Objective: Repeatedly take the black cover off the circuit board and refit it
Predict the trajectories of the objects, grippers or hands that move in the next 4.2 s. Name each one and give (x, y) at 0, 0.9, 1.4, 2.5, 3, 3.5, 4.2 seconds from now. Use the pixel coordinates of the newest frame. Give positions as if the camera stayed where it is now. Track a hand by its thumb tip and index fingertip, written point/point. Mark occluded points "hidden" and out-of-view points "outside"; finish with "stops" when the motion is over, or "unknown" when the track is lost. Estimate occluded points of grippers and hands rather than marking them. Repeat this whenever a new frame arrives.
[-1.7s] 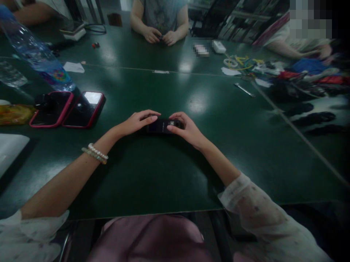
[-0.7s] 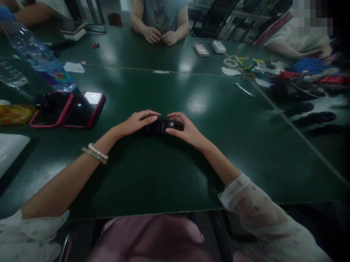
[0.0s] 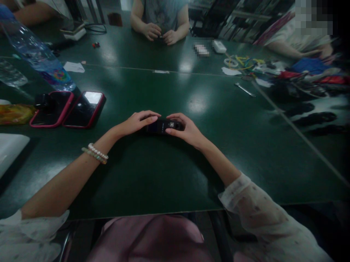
black plastic cover: (163, 126) (163, 125) (162, 118) (184, 108) (181, 111) (181, 105) (163, 121)
left hand: (157, 118)/(161, 117) (157, 116)/(160, 116) (157, 118)/(158, 111) (155, 130)/(159, 113) (155, 130)/(158, 113) (155, 130)/(158, 113) (155, 115)/(158, 111)
right hand: (166, 132)/(168, 119) (167, 130)/(167, 119) (169, 121)/(170, 116) (182, 113)/(191, 106) (179, 116)/(187, 107) (180, 114)/(188, 101) (167, 132)/(168, 116)

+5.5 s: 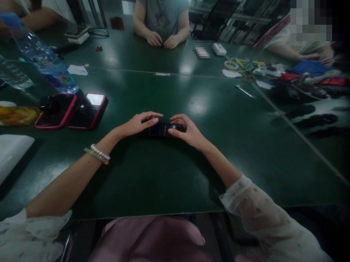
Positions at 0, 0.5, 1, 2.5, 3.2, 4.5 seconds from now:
black plastic cover: (165, 130) (164, 129) (164, 121) (183, 108) (164, 123) (164, 129)
left hand: (158, 120)/(162, 116) (159, 121)/(162, 118) (157, 115)/(161, 115) (158, 131)/(160, 116) (159, 123)/(159, 109) (159, 123)/(161, 116)
right hand: (169, 132)/(171, 120) (168, 131)/(169, 122) (171, 123)/(170, 120) (182, 116)/(188, 104) (167, 133)/(168, 118) (168, 131)/(170, 121)

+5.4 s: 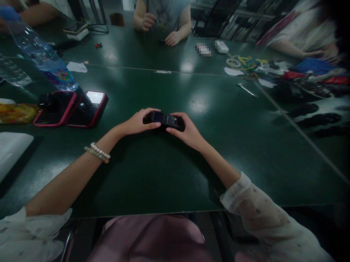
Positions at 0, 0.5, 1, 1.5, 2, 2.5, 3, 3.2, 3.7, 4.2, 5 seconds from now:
black plastic cover: (165, 120) (185, 106) (183, 112) (184, 109) (172, 116) (165, 122) (165, 123) (166, 122) (167, 124) (157, 121) (156, 118)
left hand: (160, 125)/(160, 112) (158, 130)/(160, 113) (158, 130)/(159, 116) (158, 130)/(158, 117) (158, 130)/(157, 115) (158, 118)/(161, 112) (159, 118)/(162, 115) (160, 117)/(163, 115) (162, 118)/(163, 116) (151, 115)/(154, 113) (150, 125)/(154, 109)
right hand: (167, 130)/(170, 116) (186, 112)/(191, 103) (179, 118)/(188, 108) (182, 115)/(190, 105) (172, 125)/(175, 110) (168, 132)/(169, 117) (170, 128)/(170, 116) (171, 128)/(171, 116) (172, 132)/(173, 118) (161, 128)/(161, 114) (162, 126)/(162, 113)

